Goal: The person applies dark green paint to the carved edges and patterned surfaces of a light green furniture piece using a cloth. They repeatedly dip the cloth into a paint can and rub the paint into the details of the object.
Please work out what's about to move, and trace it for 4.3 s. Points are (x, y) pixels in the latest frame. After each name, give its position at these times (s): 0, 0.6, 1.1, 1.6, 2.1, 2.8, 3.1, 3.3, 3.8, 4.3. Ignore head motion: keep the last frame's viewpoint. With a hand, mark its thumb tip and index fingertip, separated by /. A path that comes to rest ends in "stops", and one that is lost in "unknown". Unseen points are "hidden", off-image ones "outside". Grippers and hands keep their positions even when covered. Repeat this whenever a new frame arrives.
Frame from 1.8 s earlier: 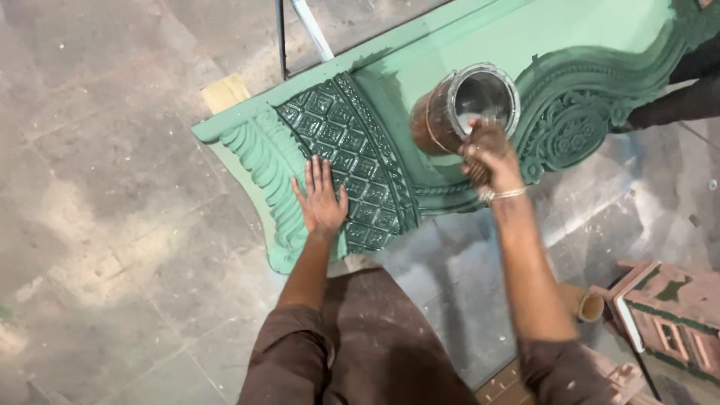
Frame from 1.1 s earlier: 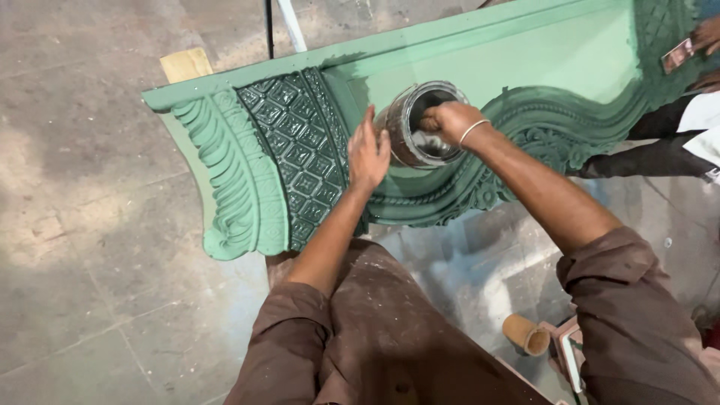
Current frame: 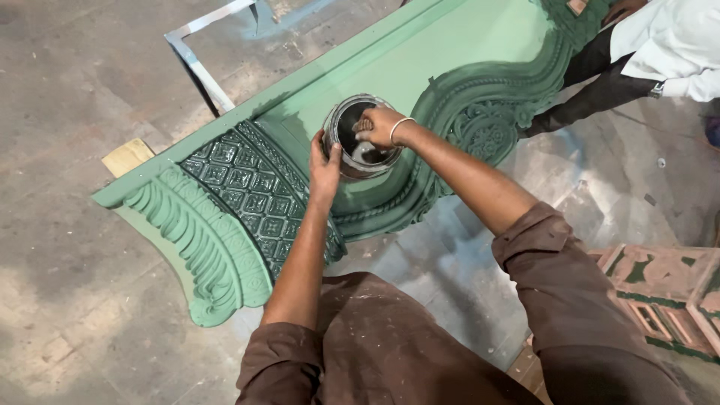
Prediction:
brown paint-soaked cloth: (362, 126) (356, 138) (355, 122) (382, 136) (392, 148) (258, 246) (247, 228) (219, 201) (198, 196) hidden
left hand: (338, 142)/(322, 125) (340, 144)/(322, 128) (335, 143)/(319, 130) (317, 160)/(321, 159) (263, 232)/(254, 223) (207, 233)/(188, 214) (203, 229)/(182, 211) (204, 228)/(183, 210) (204, 226)/(182, 207) (202, 223)/(179, 204)
right hand: (363, 139)/(365, 122) (356, 141)/(359, 135) (359, 138)/(357, 131) (396, 125)/(380, 120) (405, 152)/(380, 136) (272, 258)/(246, 245) (257, 239)/(230, 231) (233, 210)/(210, 207) (215, 200)/(196, 194) (201, 197)/(183, 191)

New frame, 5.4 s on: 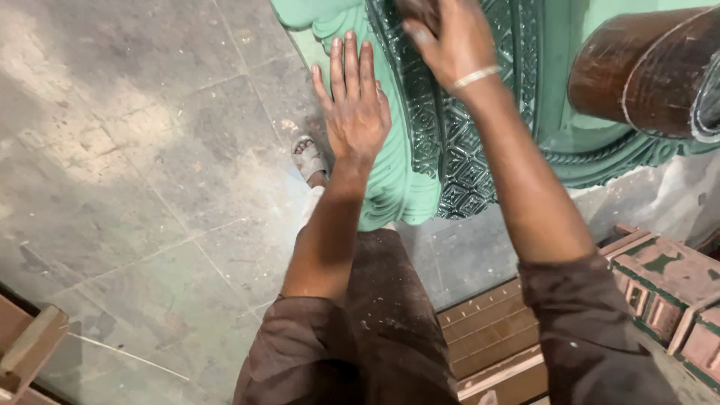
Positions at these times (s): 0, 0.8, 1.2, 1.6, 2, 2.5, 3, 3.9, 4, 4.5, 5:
brown paint-soaked cloth: (417, 13) (431, 45) (443, 130) (455, 210) (704, 122) (680, 67) outside (418, 176) (422, 143) (412, 186) (422, 176)
left hand: (373, 80)/(363, 34) (377, 79)/(368, 33) (372, 77)/(364, 32) (380, 85)/(366, 39) (387, 129)/(365, 91) (400, 140)/(371, 100) (396, 137)/(372, 100) (376, 123)/(378, 76) (378, 122)/(380, 77) (380, 122)/(379, 84) (381, 125)/(384, 90)
right hand: (416, 35)/(428, 4) (428, 63)/(440, 39) unknown

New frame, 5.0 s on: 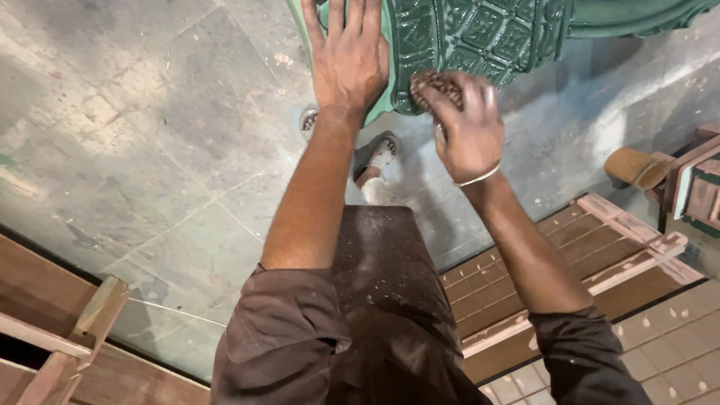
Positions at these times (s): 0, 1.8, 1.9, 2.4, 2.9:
brown paint-soaked cloth: (434, 90) hidden (425, 26) outside outside

